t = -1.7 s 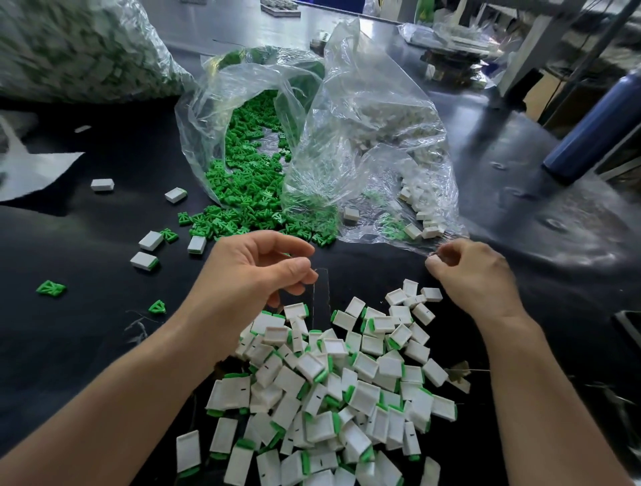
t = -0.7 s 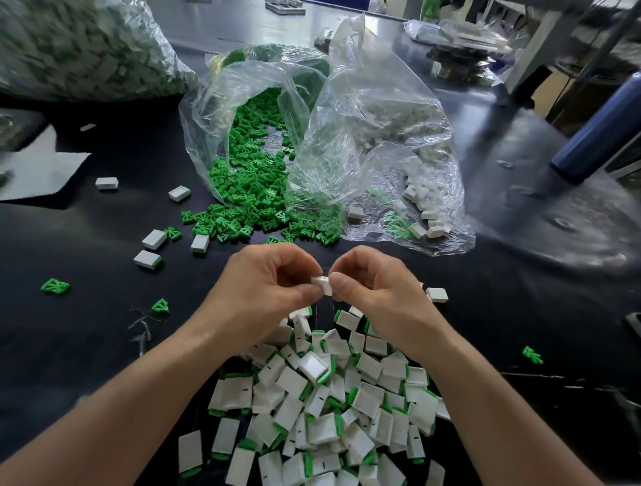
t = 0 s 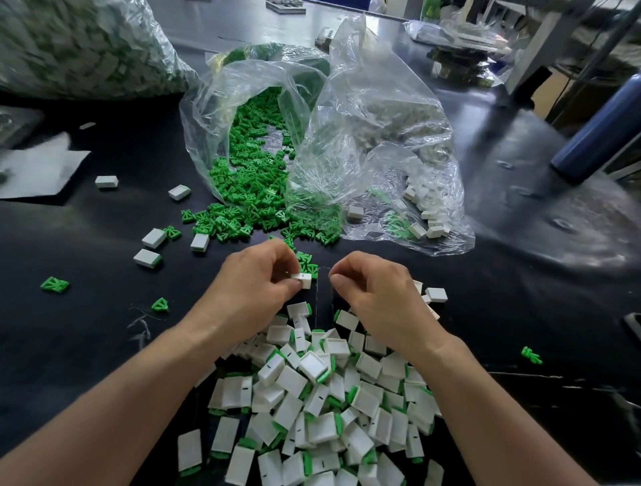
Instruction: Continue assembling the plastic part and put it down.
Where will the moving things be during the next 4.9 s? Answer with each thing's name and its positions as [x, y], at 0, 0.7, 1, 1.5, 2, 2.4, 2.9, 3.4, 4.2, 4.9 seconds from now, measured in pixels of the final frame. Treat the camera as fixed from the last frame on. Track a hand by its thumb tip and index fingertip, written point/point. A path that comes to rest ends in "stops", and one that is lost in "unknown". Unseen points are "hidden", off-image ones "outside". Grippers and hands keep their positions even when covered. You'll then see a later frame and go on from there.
white plastic housing: [301, 281] [316, 263] [316, 265] [316, 269] [314, 263] [321, 267] [321, 279] [321, 294] [320, 299] [326, 280]
green plastic clip: hidden [332, 266] [346, 257] [341, 259] [337, 263] [336, 267] [332, 279] [330, 295] [336, 288] [341, 280]
left hand: [302, 277]/[302, 274] [318, 270]/[311, 262] [321, 274]/[325, 261] [323, 284]/[322, 270] [315, 263]/[314, 256] [325, 269]/[318, 265] [333, 287]/[330, 288] [330, 305]/[325, 306] [331, 308]/[342, 253] [341, 297]/[341, 235]
right hand: [327, 274]/[322, 279] [327, 262]/[324, 255] [336, 261]/[332, 256] [333, 260]/[334, 261] [332, 264]/[333, 262] [332, 268]/[328, 266] [328, 276]/[336, 295] [331, 290]/[343, 305] [328, 296]/[340, 312] [343, 255]/[282, 295]

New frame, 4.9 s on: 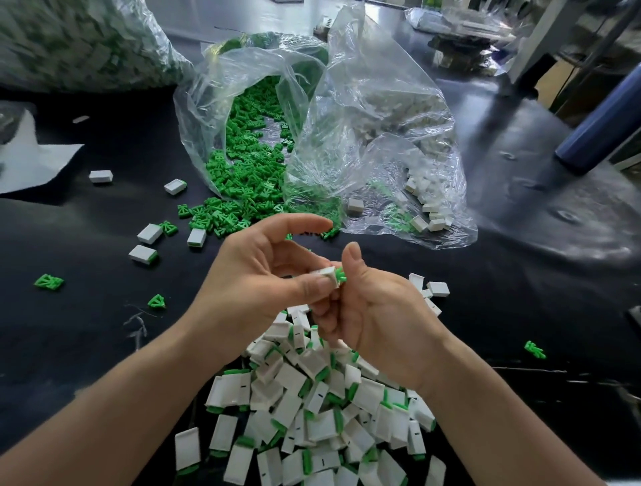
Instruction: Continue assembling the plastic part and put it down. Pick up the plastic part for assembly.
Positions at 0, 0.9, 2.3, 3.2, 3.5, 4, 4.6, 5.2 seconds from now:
white plastic housing: [438, 289] [438, 289] [438, 289] [437, 288] [372, 250] [296, 246] [293, 244] [296, 251]
left hand: [341, 292]/[340, 228] [333, 276]/[348, 232] [349, 289]/[334, 219] [312, 255]/[317, 237] [326, 266]/[326, 241] [298, 255]/[307, 233] [296, 252]/[302, 233] [311, 265]/[308, 241]
right hand: [342, 249]/[281, 291] [336, 253]/[312, 291] [350, 239]/[304, 308] [430, 284]/[421, 279] [364, 253]/[366, 238] [322, 269]/[316, 234] [312, 269]/[294, 243] [332, 267]/[317, 249]

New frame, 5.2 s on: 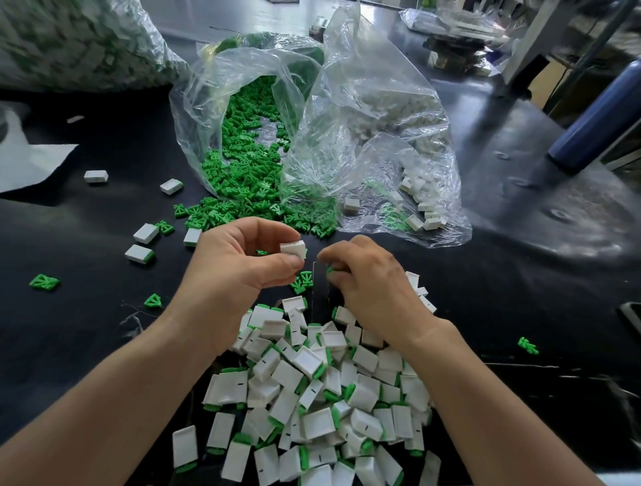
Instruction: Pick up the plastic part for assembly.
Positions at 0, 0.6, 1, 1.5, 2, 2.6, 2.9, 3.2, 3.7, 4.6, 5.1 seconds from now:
white plastic housing: [292, 250] [311, 262] [313, 269] [315, 273] [317, 289] [323, 275] [323, 277] [323, 267] [325, 278] hidden hidden
green plastic clip: [330, 269] [329, 258] [325, 267] [326, 273] [326, 289] [341, 275] [336, 278] [338, 267] [326, 271] hidden hidden
left hand: [307, 264]/[305, 240] [326, 276]/[329, 252] [330, 278]/[332, 260] [328, 285]/[328, 243] [328, 301]/[341, 248] [343, 298]/[336, 232] [340, 293]/[338, 233] [336, 279]/[340, 228] [326, 278]/[341, 235] [323, 287]/[335, 235] [320, 292]/[340, 243]
right hand: [328, 266]/[313, 248] [326, 254]/[333, 246] [319, 262]/[326, 257] [326, 263]/[331, 286] [327, 282]/[341, 300] [344, 238]/[297, 300] [335, 247]/[307, 295] [339, 235]/[261, 274] [331, 250]/[300, 295] [330, 257]/[292, 279] [318, 257]/[292, 282]

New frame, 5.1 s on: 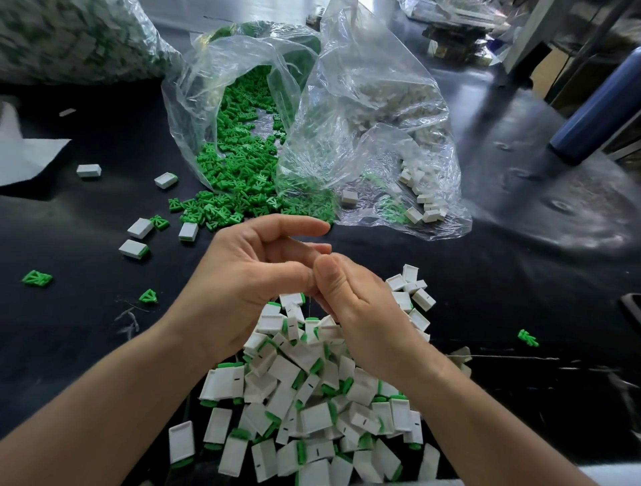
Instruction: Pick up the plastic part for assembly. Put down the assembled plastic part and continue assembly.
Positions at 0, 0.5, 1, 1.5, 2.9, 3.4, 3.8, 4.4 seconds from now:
white plastic housing: [396, 283] [396, 283] [396, 283] [392, 286] [284, 240] [309, 261] [311, 264] [316, 281]
green plastic clip: hidden hidden hidden hidden [312, 277] [330, 248] [323, 260] [324, 280]
left hand: [317, 286]/[336, 236] [338, 294]/[335, 232] [345, 294]/[351, 257] [301, 247]/[305, 221] [309, 257]/[309, 232] [325, 266]/[324, 237] [325, 270]/[323, 234] [322, 289]/[332, 232]
right hand: [314, 251]/[289, 276] [333, 229]/[314, 304] [397, 250]/[397, 252] [391, 275]/[392, 277] [308, 273]/[309, 264] [328, 246]/[331, 239] [320, 258]/[322, 252] [324, 277]/[335, 290]

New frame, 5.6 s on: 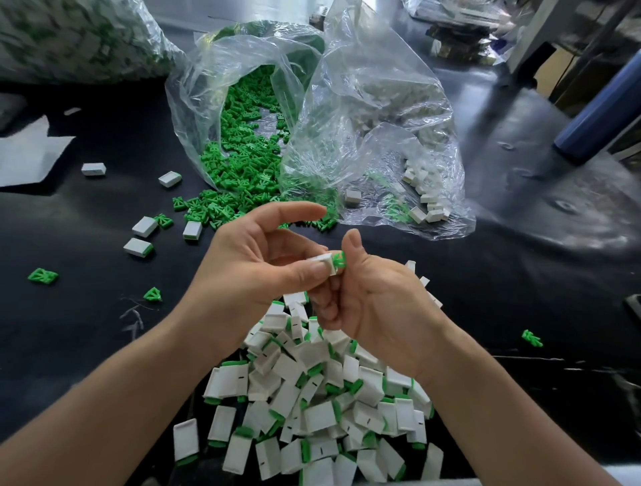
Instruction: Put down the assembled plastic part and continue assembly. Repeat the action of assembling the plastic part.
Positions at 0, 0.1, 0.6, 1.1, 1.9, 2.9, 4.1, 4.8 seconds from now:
green plastic clip: [339, 261] [338, 261] [339, 258] [325, 266] hidden hidden hidden hidden
white plastic housing: [411, 267] [411, 267] [411, 267] [411, 267] [411, 267] [411, 267] [406, 269] [289, 234]
left hand: [341, 276]/[332, 215] [333, 273]/[330, 216] [343, 271]/[335, 210] [324, 270]/[336, 222] [322, 274]/[339, 230] [325, 273]/[339, 229] [319, 245]/[319, 222] [290, 238]/[292, 205]
right hand: [346, 231]/[312, 281] [345, 231]/[316, 281] [339, 233]/[271, 273] [331, 243]/[306, 293] [325, 234]/[287, 261] [327, 235]/[288, 262] [399, 255]/[394, 250] [321, 272]/[283, 252]

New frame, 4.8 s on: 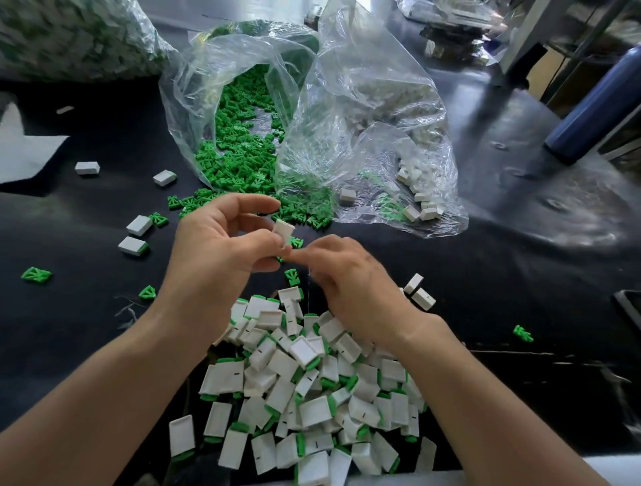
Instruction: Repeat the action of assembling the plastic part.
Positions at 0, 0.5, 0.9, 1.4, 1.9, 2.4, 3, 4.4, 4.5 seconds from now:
white plastic housing: [283, 231] [290, 234] [308, 251] [310, 256] [311, 274] [313, 269] [320, 260] hidden hidden
green plastic clip: hidden [318, 278] [333, 236] [324, 253] [323, 273] [324, 266] [332, 259] hidden hidden
left hand: [285, 236]/[287, 203] [301, 241]/[304, 226] [323, 261]/[322, 242] [320, 265]/[319, 235] [320, 281]/[327, 234] [329, 285]/[327, 224] [326, 273]/[330, 222] [319, 276]/[338, 231] [319, 275]/[337, 231]
right hand: [316, 270]/[278, 250] [311, 277]/[307, 264] [332, 239]/[332, 224] [317, 254]/[315, 258] [321, 271]/[333, 286] [320, 271]/[327, 287] [334, 230]/[297, 283] [312, 242]/[289, 270] [316, 248]/[286, 268]

